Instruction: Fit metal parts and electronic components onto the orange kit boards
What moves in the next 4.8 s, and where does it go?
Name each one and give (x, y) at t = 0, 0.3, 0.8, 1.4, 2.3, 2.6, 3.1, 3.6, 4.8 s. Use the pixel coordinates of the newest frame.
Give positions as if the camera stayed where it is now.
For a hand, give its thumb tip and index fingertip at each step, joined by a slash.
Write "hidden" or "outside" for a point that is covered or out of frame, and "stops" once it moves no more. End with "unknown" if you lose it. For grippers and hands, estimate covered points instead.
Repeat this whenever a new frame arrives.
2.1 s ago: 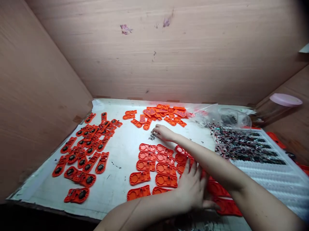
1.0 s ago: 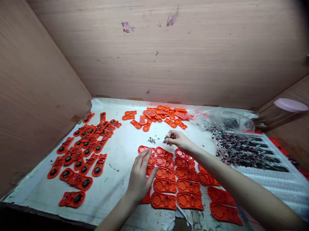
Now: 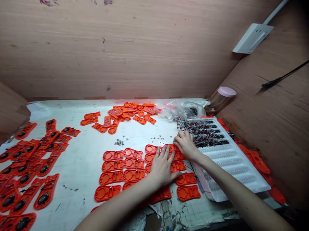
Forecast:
small metal contact: hidden hidden hidden hidden hidden hidden (142, 160) (171, 148) (170, 153)
left hand: (183, 173)/(175, 152) (181, 173)/(174, 152) (181, 175)/(174, 152) (183, 176)/(175, 152) (134, 197)/(130, 167) (124, 169)/(119, 151) (142, 162)/(143, 161) (181, 180)/(172, 159) (178, 182)/(171, 159)
right hand: (176, 141)/(175, 142) (175, 143)/(175, 144) (174, 144)/(173, 146) (175, 147)/(172, 147) (149, 176)/(154, 156) (134, 146)/(133, 143) (145, 162)/(143, 164) (173, 150)/(172, 152) (173, 153)/(171, 156)

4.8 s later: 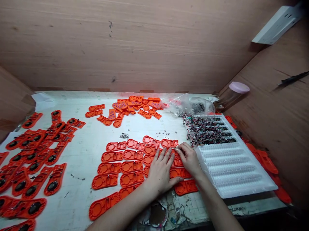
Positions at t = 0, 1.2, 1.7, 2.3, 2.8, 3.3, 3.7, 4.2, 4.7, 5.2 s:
small metal contact: hidden hidden (128, 131) (177, 159) (176, 158) (176, 158) (177, 158) (177, 158) hidden hidden
left hand: (183, 177)/(176, 155) (189, 219)/(183, 181) (170, 193)/(170, 182) (189, 193)/(180, 166) (188, 193)/(179, 166) (189, 194)/(179, 167) (189, 195)/(179, 167) stops
right hand: (178, 149)/(176, 152) (144, 135)/(142, 135) (129, 130)/(129, 132) (181, 159)/(178, 161) (179, 160)/(176, 161) (179, 159)/(176, 160) (177, 160)/(175, 163) (181, 160)/(176, 160) (181, 160)/(176, 160) (182, 163)/(177, 160)

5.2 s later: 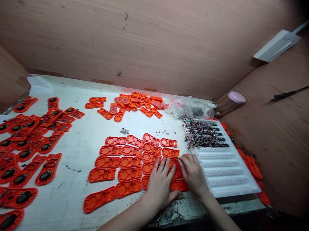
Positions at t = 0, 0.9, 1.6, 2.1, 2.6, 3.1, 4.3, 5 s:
small metal contact: hidden (132, 130) (155, 149) (180, 183) (180, 167) (179, 166) hidden hidden
left hand: (184, 193)/(176, 165) (183, 189)/(175, 165) (151, 154)/(156, 151) (182, 182)/(180, 187) (185, 198)/(180, 176) (185, 198)/(179, 176) (179, 192)/(176, 177) (163, 167)/(162, 155)
right hand: (180, 162)/(175, 158) (135, 130)/(132, 130) (158, 148)/(161, 152) (187, 186)/(185, 187) (183, 168)/(179, 166) (182, 168)/(178, 167) (131, 132)/(129, 133) (167, 159)/(167, 159)

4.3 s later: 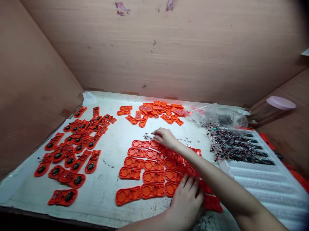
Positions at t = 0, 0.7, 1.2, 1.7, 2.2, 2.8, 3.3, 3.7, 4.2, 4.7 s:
small metal contact: hidden (190, 162) (219, 197) (213, 197) (215, 197) (218, 196) (213, 194) hidden hidden hidden
left hand: (207, 207)/(203, 189) (190, 173)/(188, 161) (211, 208)/(215, 202) (206, 205)/(210, 203) (206, 205)/(209, 203) (207, 204)/(211, 204) (206, 203)/(209, 204) (207, 204)/(209, 205) (207, 206)/(209, 205) (184, 201)/(192, 189)
right hand: (155, 137)/(153, 137) (194, 165)/(194, 166) (224, 199)/(219, 196) (219, 200)/(209, 195) (219, 206)/(214, 195) (225, 200)/(216, 196) (220, 198)/(210, 194) (217, 199)/(209, 197) (221, 212)/(214, 197) (220, 207)/(215, 193)

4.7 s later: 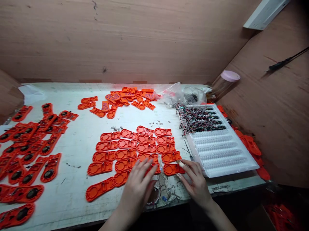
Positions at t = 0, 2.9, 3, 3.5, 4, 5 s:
handful of shiny metal parts: hidden (155, 104) (154, 122) (153, 173) (157, 177) (162, 175)
small shiny metal plate: hidden hidden hidden hidden (167, 164) (182, 169)
left hand: (153, 179)/(158, 167) (153, 102)/(159, 98) (151, 115)/(159, 111) (147, 158)/(161, 152) (159, 163)/(170, 162) (161, 163)/(171, 160)

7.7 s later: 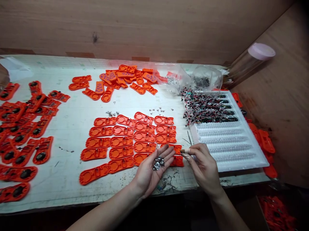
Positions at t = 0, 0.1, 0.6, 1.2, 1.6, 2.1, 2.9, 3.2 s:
small shiny metal plate: (182, 153) (178, 152) (175, 151) (179, 153) (173, 151) hidden hidden hidden
small shiny metal plate: hidden hidden hidden hidden hidden hidden (170, 158) (174, 148)
left hand: (159, 150)/(169, 147) (158, 148)/(167, 144) (158, 147)/(168, 144) (159, 147)/(167, 144) (159, 147)/(167, 144) (158, 149)/(169, 146) (160, 150)/(173, 149) (153, 146)/(164, 142)
right hand: (184, 156)/(180, 155) (184, 154)/(180, 153) (179, 152)/(175, 151) (181, 154)/(177, 151) (178, 155)/(172, 154) (171, 166)/(164, 165) (175, 159)/(172, 162) (178, 148)/(177, 150)

